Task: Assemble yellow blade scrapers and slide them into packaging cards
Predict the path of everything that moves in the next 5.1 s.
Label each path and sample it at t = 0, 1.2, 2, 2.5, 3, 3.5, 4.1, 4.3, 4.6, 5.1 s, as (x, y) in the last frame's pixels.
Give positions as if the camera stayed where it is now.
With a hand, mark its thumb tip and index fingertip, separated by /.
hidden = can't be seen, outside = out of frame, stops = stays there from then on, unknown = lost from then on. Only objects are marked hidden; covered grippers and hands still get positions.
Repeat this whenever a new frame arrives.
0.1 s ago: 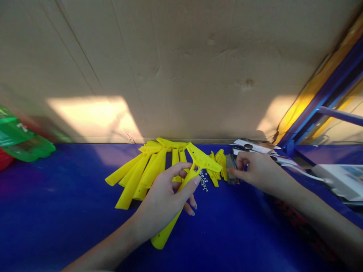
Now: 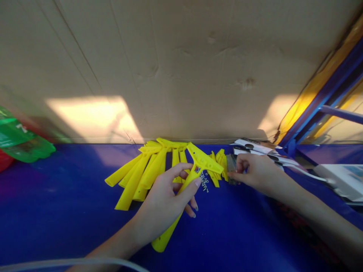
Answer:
yellow scraper handle: (184, 193) (191, 196) (191, 194) (197, 199) (202, 206) (207, 211) (206, 210) (205, 210) (204, 209) (200, 211)
metal scraper blade: (231, 168) (215, 167) (219, 170) (220, 178) (229, 194) (231, 211) (235, 218) (235, 217) stops
left hand: (205, 180)/(195, 168) (210, 185)/(202, 174) (207, 189)/(202, 170) (202, 197)/(217, 180) (205, 206)/(218, 188) (214, 219)/(215, 214) (218, 217)/(213, 211) (221, 218)/(214, 211) (224, 219)/(218, 207) (221, 221)/(216, 209)
right hand: (232, 172)/(242, 173) (222, 182)/(234, 176) (219, 182)/(227, 185) (217, 194)/(223, 193) (221, 197)/(225, 195) (228, 210)/(235, 195) (230, 217)/(227, 202) (230, 215)/(231, 198) (235, 170)/(232, 174) (226, 176)/(221, 165)

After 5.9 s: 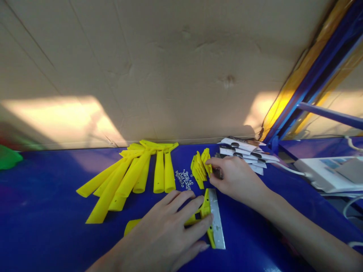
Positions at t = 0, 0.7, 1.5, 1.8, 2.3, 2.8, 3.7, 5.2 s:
yellow scraper handle: (189, 219) (183, 211) (187, 210) (188, 209) (188, 212) stops
metal scraper blade: (216, 218) (214, 211) (214, 218) (216, 218) (216, 216) (215, 210) stops
yellow blade clamp plate: (208, 163) (224, 169) (218, 203) (217, 206) (218, 204) (220, 197) (224, 189) (217, 202)
left hand: (208, 247)/(214, 220) (188, 218)/(200, 206) (190, 216)/(195, 212) (192, 215)/(195, 211) (194, 218)/(214, 217) (197, 224)/(215, 219) (183, 221)/(215, 211) (196, 220)/(200, 209)
right hand: (213, 174)/(205, 164) (227, 170)/(221, 167) (215, 208)/(214, 214) (225, 205)/(207, 206) (232, 221)/(205, 204) (216, 203)/(218, 192) (222, 191)/(221, 189) (212, 206)/(213, 201)

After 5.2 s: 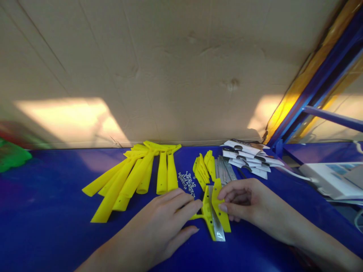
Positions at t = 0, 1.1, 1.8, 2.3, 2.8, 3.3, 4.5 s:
yellow scraper handle: (193, 215) (193, 213) (193, 213) (193, 214) (193, 213) (187, 211) (189, 212)
metal scraper blade: (216, 215) (218, 218) (222, 216) (222, 216) (221, 214) (223, 209) (225, 210)
yellow blade clamp plate: (220, 206) (216, 212) (216, 214) (216, 214) (214, 215) (215, 210) (217, 211)
left hand: (199, 223)/(203, 211) (197, 218)/(201, 216) (198, 220)/(202, 217) (199, 219)/(202, 216) (197, 219)/(201, 217) (197, 218)/(201, 216) (186, 214)/(208, 208)
right hand: (215, 210)/(217, 204) (212, 216)/(212, 209) (212, 219)/(208, 192) (212, 220)/(211, 193) (209, 221)/(206, 195) (212, 215)/(209, 175) (217, 212)/(219, 207)

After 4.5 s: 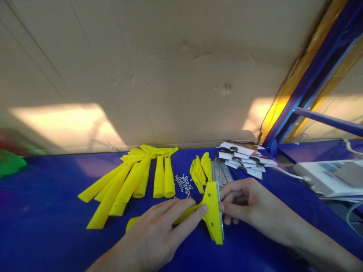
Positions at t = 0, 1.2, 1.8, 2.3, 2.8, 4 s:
yellow scraper handle: (185, 215) (187, 213) (184, 216) (185, 216) (183, 216) (175, 199)
metal scraper blade: (220, 212) (218, 196) (221, 212) (223, 212) (217, 208) (219, 178)
yellow blade clamp plate: (213, 212) (214, 211) (213, 212) (215, 211) (210, 209) (211, 179)
left hand: (182, 216)/(204, 210) (182, 215)/(204, 209) (187, 220)/(205, 209) (193, 219)/(206, 210) (202, 217)/(198, 211) (215, 187)/(202, 195)
right hand: (212, 213)/(215, 209) (208, 207)/(208, 206) (205, 210)/(216, 213) (205, 213)/(211, 210) (197, 205)/(209, 206) (218, 159)/(214, 181)

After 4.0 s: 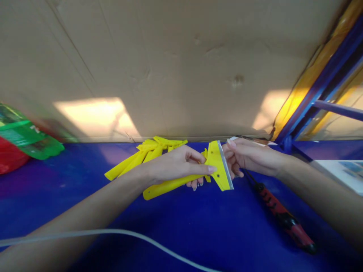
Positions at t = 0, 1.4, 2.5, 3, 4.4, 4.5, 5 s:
yellow scraper handle: (184, 180) (145, 197) (169, 196) (176, 198) (182, 196) (182, 196) (184, 189)
metal scraper blade: (225, 165) (184, 164) (200, 183) (203, 186) (212, 188) (212, 188) (215, 185)
yellow blade clamp plate: (218, 165) (178, 167) (193, 185) (196, 187) (206, 189) (205, 189) (208, 185)
left hand: (221, 172)/(208, 179) (181, 175)/(173, 182) (195, 194)/(181, 200) (191, 198)/(175, 203) (206, 195)/(195, 206) (205, 196)/(195, 208) (189, 195)/(206, 182)
right hand: (225, 144)/(221, 167) (203, 181)/(200, 187) (205, 162)/(208, 172) (201, 162)/(203, 163) (199, 174)/(196, 166) (199, 174)/(196, 166) (198, 170)/(201, 163)

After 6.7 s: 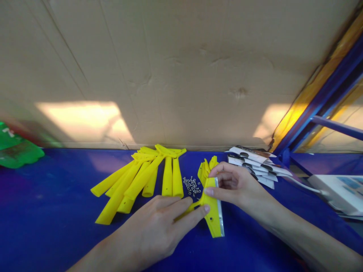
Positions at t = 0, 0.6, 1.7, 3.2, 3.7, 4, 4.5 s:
yellow scraper handle: (184, 213) (166, 194) (173, 200) (159, 191) (164, 193) (168, 194) (182, 203)
metal scraper blade: (220, 207) (194, 186) (200, 194) (187, 176) (192, 182) (196, 185) (215, 201)
yellow blade clamp plate: (213, 208) (188, 188) (194, 196) (180, 179) (186, 184) (190, 187) (208, 202)
left hand: (194, 217)/(206, 211) (173, 198)/(186, 192) (177, 206)/(191, 202) (168, 191)/(174, 190) unknown
right hand: (201, 190)/(210, 180) (208, 192)/(198, 186) (205, 195)/(203, 199) (204, 209)/(192, 208) (195, 219)/(190, 209) (210, 195)/(206, 203) (203, 193)/(217, 179)

